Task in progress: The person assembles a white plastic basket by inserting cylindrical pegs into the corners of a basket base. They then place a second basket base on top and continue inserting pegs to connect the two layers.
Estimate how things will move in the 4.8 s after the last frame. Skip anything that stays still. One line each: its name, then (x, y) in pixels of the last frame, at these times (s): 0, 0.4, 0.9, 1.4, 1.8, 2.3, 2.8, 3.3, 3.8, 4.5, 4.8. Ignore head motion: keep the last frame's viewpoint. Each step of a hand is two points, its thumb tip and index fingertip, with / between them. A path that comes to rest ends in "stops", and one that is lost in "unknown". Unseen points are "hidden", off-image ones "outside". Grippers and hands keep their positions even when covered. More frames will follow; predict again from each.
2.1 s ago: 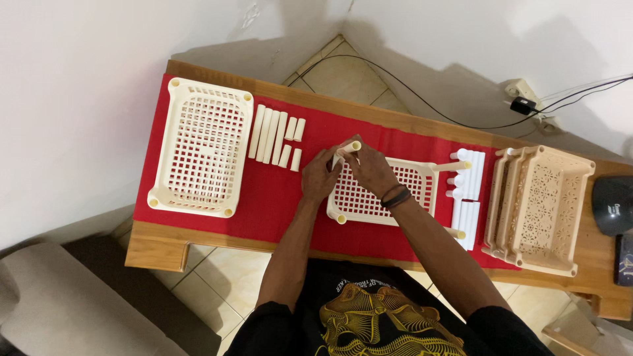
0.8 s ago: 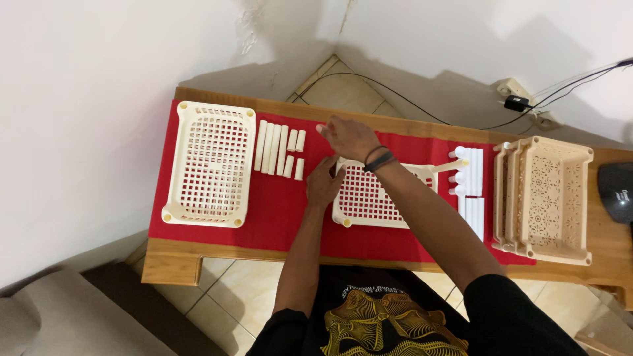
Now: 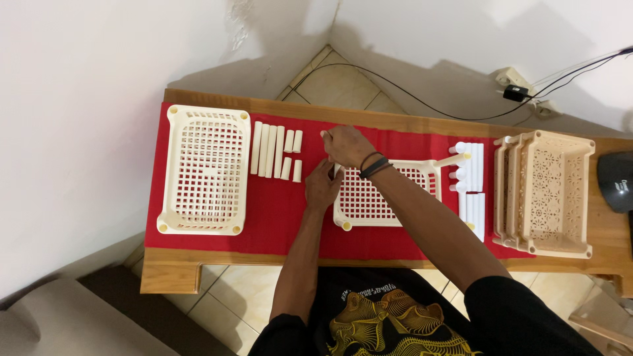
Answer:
long cream cylindrical peg: (330, 150) (339, 153) (343, 152) (350, 151) (354, 163) (364, 162) stops
left hand: (343, 169)/(339, 161) (344, 169)/(339, 162) (345, 167)/(340, 158) (343, 169)/(336, 155) (341, 168)/(338, 154) (348, 170)/(333, 147) (392, 193)/(380, 157) (393, 193)/(379, 159) (368, 187)/(351, 155) (276, 206)/(242, 183) (258, 215)/(222, 197)
right hand: (324, 133)/(333, 153) (324, 132)/(333, 151) (323, 128)/(330, 135) (329, 124)/(331, 134) (359, 139)/(353, 133) (386, 168)/(389, 147) (424, 190)/(444, 161) (425, 191)/(445, 162) (393, 181)/(411, 148) (297, 182)/(299, 139) (279, 184)/(277, 144)

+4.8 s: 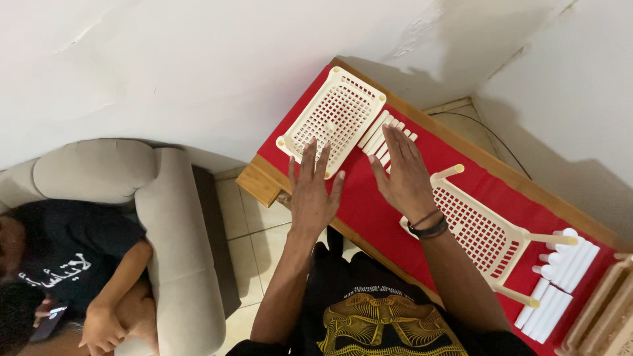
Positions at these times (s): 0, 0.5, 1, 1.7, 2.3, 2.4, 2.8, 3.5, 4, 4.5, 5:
white plastic lattice basket tray: (332, 122) (332, 122) (332, 122) (336, 125) (334, 123) (335, 123) (335, 120) (333, 116) (330, 111) (331, 101) (357, 99)
left hand: (343, 173)/(325, 144) (330, 172)/(316, 151) (320, 162)/(301, 145) (315, 164)/(302, 163) (309, 163)/(300, 162) (309, 163)/(299, 162) (310, 162)/(298, 160) (305, 159)/(297, 156) (300, 158)/(288, 151) (297, 154)/(281, 144) (310, 145)/(297, 133)
right hand: (372, 158)/(388, 126) (360, 147)/(374, 116) (364, 119)/(371, 91) (380, 100)/(377, 88) (378, 100)/(374, 89) (379, 100)/(375, 88) (380, 96)/(375, 81) (379, 87)/(376, 75) (382, 74)/(376, 71) (389, 60)/(379, 58) (417, 67)/(408, 63)

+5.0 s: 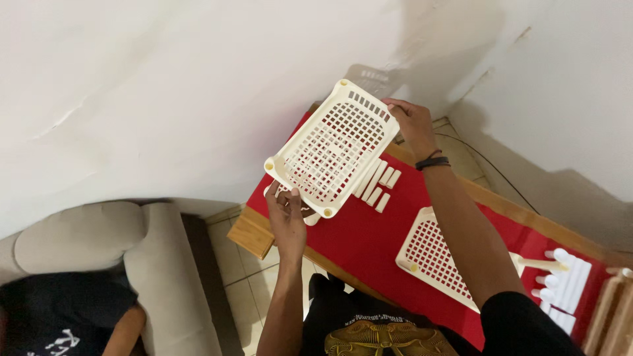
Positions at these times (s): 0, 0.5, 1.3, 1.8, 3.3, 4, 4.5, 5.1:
white plastic lattice basket tray: (333, 149) (435, 163) (527, 207) (509, 223) (486, 270) stops
left hand: (295, 191)/(282, 178) (377, 179)/(370, 160) (459, 186)/(460, 166) (438, 188)/(443, 173) (429, 232)/(421, 209) (431, 232)/(422, 207) (431, 232)/(421, 206) (422, 232)/(418, 212)
right hand: (391, 106)/(383, 103) (513, 153)/(504, 145) (617, 243)/(613, 231) (594, 273)/(589, 260) (561, 327)/(562, 314) stops

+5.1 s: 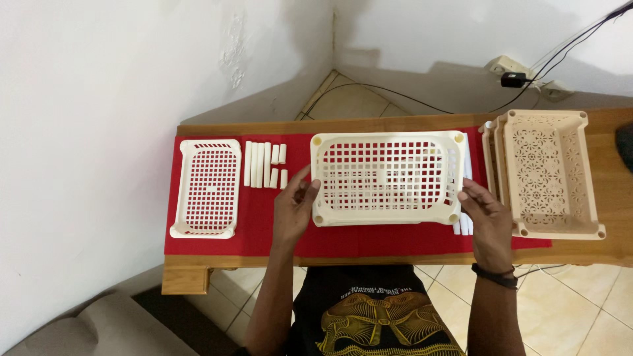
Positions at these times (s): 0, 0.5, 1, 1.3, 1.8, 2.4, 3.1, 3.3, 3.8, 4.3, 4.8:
white plastic lattice basket tray: (387, 179) (397, 172) (399, 175) (399, 175) (396, 174) (392, 170) (389, 182) (392, 183) (390, 183) (395, 178) (392, 177)
left hand: (317, 183)/(311, 168) (316, 188)/(314, 172) (313, 191)/(314, 180) (316, 192)/(314, 177) (312, 191)/(311, 177) (307, 181)/(307, 174) (309, 180)/(312, 164) (294, 194)/(314, 160) (298, 187)/(299, 157) (311, 178)/(309, 160) (307, 176)/(304, 153)
right hand: (462, 195)/(462, 181) (465, 196)/(469, 179) (475, 193)/(465, 181) (481, 198)/(474, 180) (487, 199)/(474, 178) (468, 186)/(464, 173) (476, 175)/(468, 175) (483, 178)/(469, 161) (491, 194)/(454, 162) (496, 176)/(466, 159) (494, 177)/(456, 160)

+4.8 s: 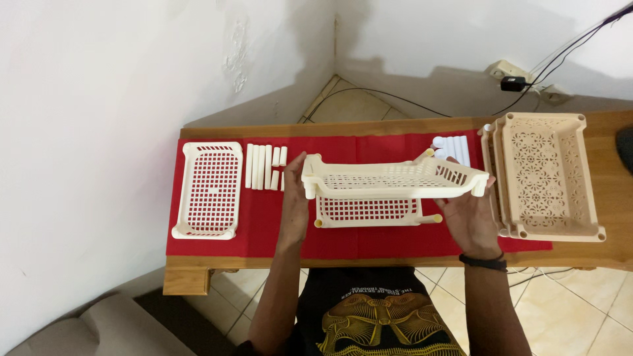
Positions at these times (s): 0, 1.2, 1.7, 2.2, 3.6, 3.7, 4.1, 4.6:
white plastic lattice basket tray: (392, 178) (370, 166) (377, 165) (379, 163) (381, 127) (380, 128) (392, 137) (401, 136)
left hand: (307, 177)/(305, 155) (318, 130)/(358, 116) (336, 128)/(378, 116) (338, 130)/(380, 119) (287, 126)/(300, 102) (289, 128)/(308, 101) (303, 131)/(307, 117) (363, 149)/(336, 116)
right hand: (492, 178)/(455, 161) (498, 224)/(449, 196) (509, 234)/(455, 199) (511, 233)/(456, 197) (469, 114)/(446, 107) (466, 109)/(444, 105) (456, 96)/(437, 87) (443, 91)/(395, 95)

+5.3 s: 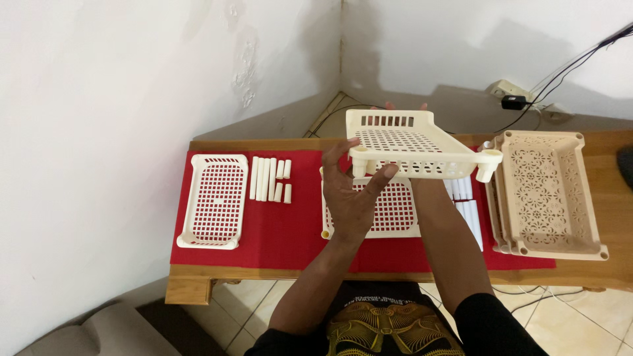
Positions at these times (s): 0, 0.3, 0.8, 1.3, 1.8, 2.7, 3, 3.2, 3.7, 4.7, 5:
white plastic lattice basket tray: (408, 145) (406, 145) (409, 148) (410, 155) (412, 156) (392, 157) (397, 159) (400, 161) (384, 184) (377, 200) (376, 199)
left hand: (391, 169)/(358, 140) (389, 167)/(356, 141) (394, 169)/(362, 144) (397, 176)/(366, 150) (398, 178)/(370, 155) (316, 151)/(305, 134) (310, 146)/(320, 135) (314, 153)/(327, 138) (308, 177)/(311, 161) (313, 193)/(314, 180) (312, 192)/(313, 180)
right hand: (423, 102)/(379, 107) (420, 104)/(378, 109) (423, 106)/(383, 111) (422, 114)/(384, 120) (428, 115)/(392, 118) (482, 137)/(448, 134) (495, 157)/(472, 141) (498, 164)/(476, 141) (462, 188)/(457, 168) (444, 206)/(445, 185) (442, 207)/(443, 180)

